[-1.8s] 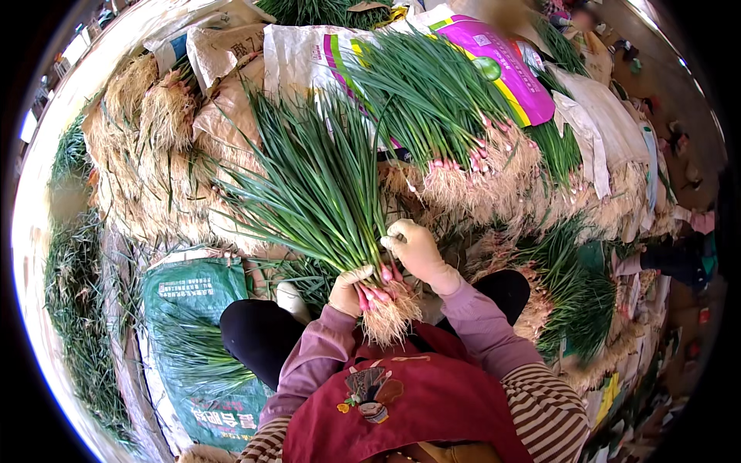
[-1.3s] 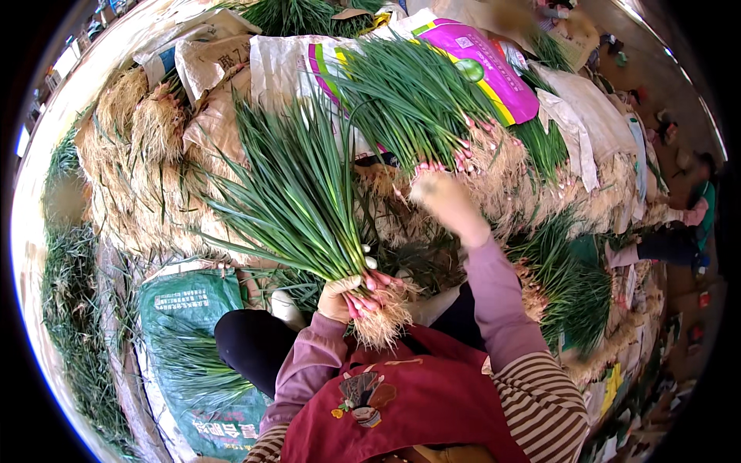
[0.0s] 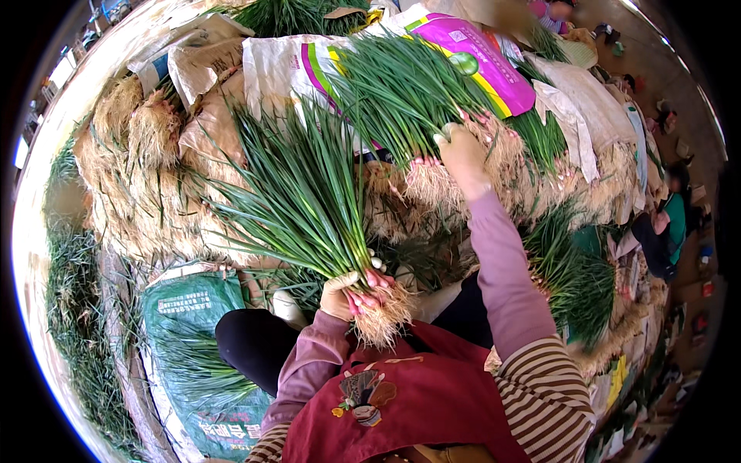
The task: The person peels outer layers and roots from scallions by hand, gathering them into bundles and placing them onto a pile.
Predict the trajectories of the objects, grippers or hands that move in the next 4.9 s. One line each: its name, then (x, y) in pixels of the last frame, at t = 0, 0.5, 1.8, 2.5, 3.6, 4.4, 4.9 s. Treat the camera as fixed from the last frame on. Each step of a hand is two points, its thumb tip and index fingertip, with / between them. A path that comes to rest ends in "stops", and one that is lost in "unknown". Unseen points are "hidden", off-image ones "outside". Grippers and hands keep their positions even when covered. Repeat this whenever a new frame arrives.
left hand: (354, 275)/(372, 253) (355, 272)/(385, 261) (352, 274)/(380, 255) (352, 274)/(381, 256) (346, 282)/(375, 252) (350, 280)/(379, 275) (350, 285)/(381, 262)
right hand: (437, 135)/(443, 137) (376, 217)/(380, 223) (376, 218)/(373, 226) (433, 128)/(438, 127) (440, 139)/(446, 143) (382, 241)/(385, 246) (380, 236)/(372, 249)

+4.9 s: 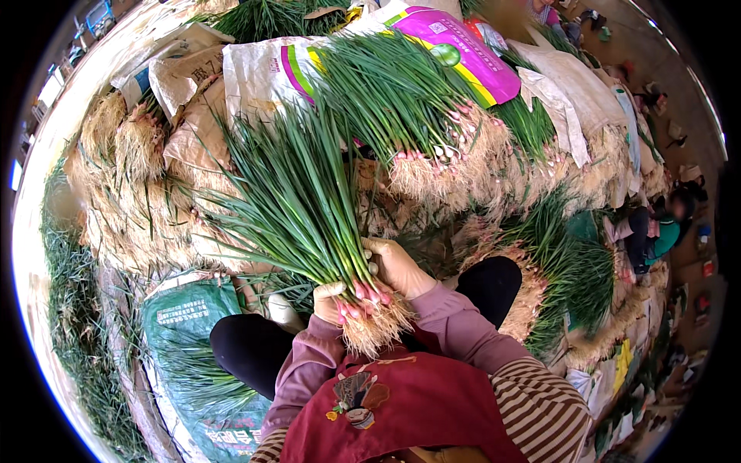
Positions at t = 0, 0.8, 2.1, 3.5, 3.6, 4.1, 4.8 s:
left hand: (336, 285)/(368, 260) (341, 281)/(368, 250) (345, 291)/(364, 257) (338, 284)/(367, 280) (335, 285)/(365, 284) (342, 281)/(373, 269) (340, 287)/(360, 259)
right hand: (366, 234)/(359, 247) (448, 153)/(455, 148) (417, 153)/(418, 153) (377, 224)/(370, 238) (369, 226)/(362, 232) (383, 241)/(379, 245) (495, 190)/(493, 185)

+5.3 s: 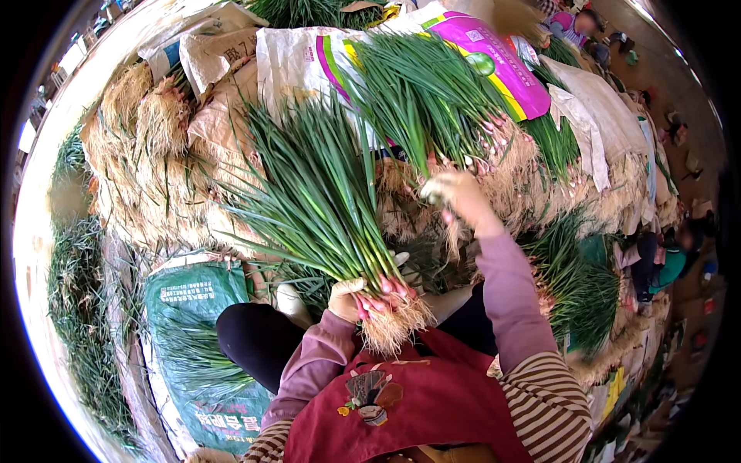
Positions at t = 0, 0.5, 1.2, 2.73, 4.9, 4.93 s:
large bunch of scallions: (343, 236) (351, 245) (356, 244) (352, 250) (136, 393) (139, 404)
left hand: (361, 280)/(391, 253) (363, 279)/(384, 290) (347, 285)/(388, 279) (379, 272)/(404, 273) (149, 406)/(147, 388) (153, 404)/(155, 390)
right hand: (431, 187)/(425, 191) (393, 248)/(397, 255) (384, 263)/(379, 269) (397, 258)/(393, 262) (392, 198)/(393, 189) (396, 203)/(396, 194)

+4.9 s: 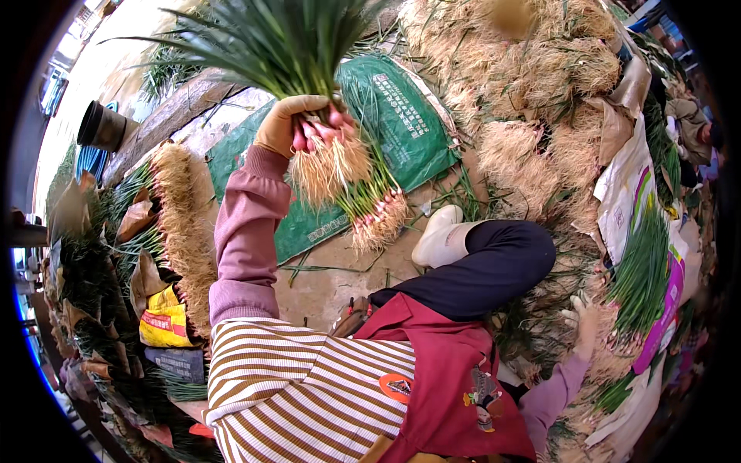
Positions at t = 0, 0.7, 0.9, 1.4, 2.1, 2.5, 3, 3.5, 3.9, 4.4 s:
large bunch of scallions: (301, 75) (318, 157) (326, 167) (372, 177) stops
small bunch of scallions: hidden hidden hidden hidden hidden hidden (568, 264) (573, 280) (575, 253) (581, 232)
left hand: (319, 99)/(339, 99) (338, 224)/(333, 227) (327, 224)/(313, 225) (326, 211)/(325, 212) (549, 194)/(562, 180) (556, 267)/(561, 263) (554, 284)/(552, 286) (551, 292)/(550, 300) (562, 276)/(563, 282) (567, 257)/(571, 261)
right hand: (580, 294)/(579, 288) (542, 326)/(542, 322) (529, 328)/(529, 322) (591, 322)/(591, 315) (599, 287)/(598, 286) (562, 301)/(563, 300) (550, 296)/(550, 301) (560, 287)/(553, 289) (594, 304)/(617, 305) (619, 309)/(611, 312)

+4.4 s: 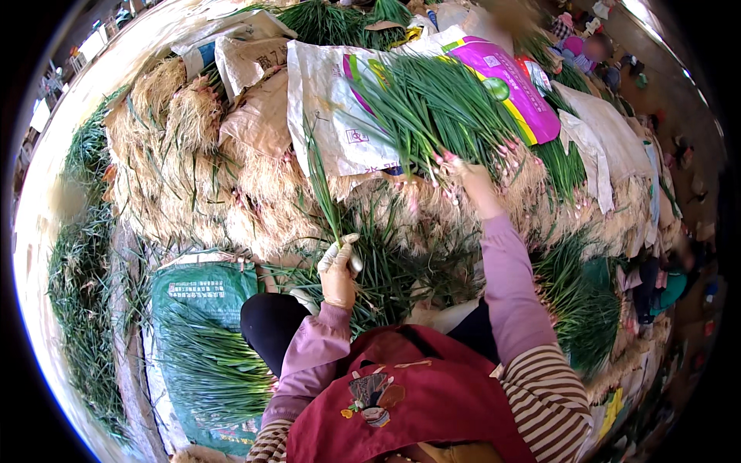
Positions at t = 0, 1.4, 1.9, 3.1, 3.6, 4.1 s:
small bunch of scallions: (330, 214) (341, 220) (351, 232) (365, 230) (354, 226) (350, 227)
left hand: (347, 243)/(356, 236) (363, 239)/(369, 238) (377, 250)/(379, 256) (381, 255)/(384, 261) (365, 248)/(376, 247) (375, 248)/(376, 237)
right hand: (457, 163)/(459, 171) (406, 174)/(405, 168) (373, 226)/(374, 231) (389, 243)/(391, 244) (446, 174)/(455, 168) (429, 181)/(426, 184)

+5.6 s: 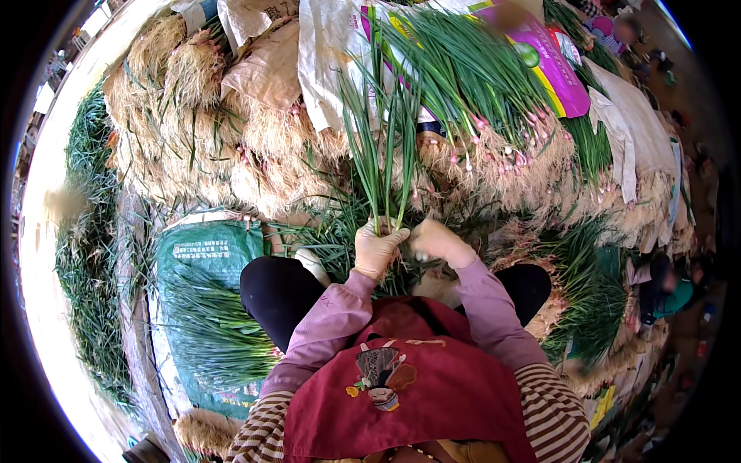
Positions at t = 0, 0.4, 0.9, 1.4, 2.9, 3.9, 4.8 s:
small bunch of scallions: (383, 194) (382, 195) (374, 199) (379, 199) (356, 197) (342, 189) (373, 193)
left hand: (406, 229)/(399, 231) (401, 224)/(403, 226) (384, 227)/(393, 232) (395, 227)/(394, 229) (370, 229)/(371, 222) (360, 215)/(369, 215) (402, 224)/(409, 216)
right hand: (411, 243)/(413, 246) (424, 264)/(424, 258) (387, 217)/(384, 221) (412, 182)/(426, 180) (386, 202)/(393, 203) (395, 189)/(406, 181) (440, 197)/(441, 193)

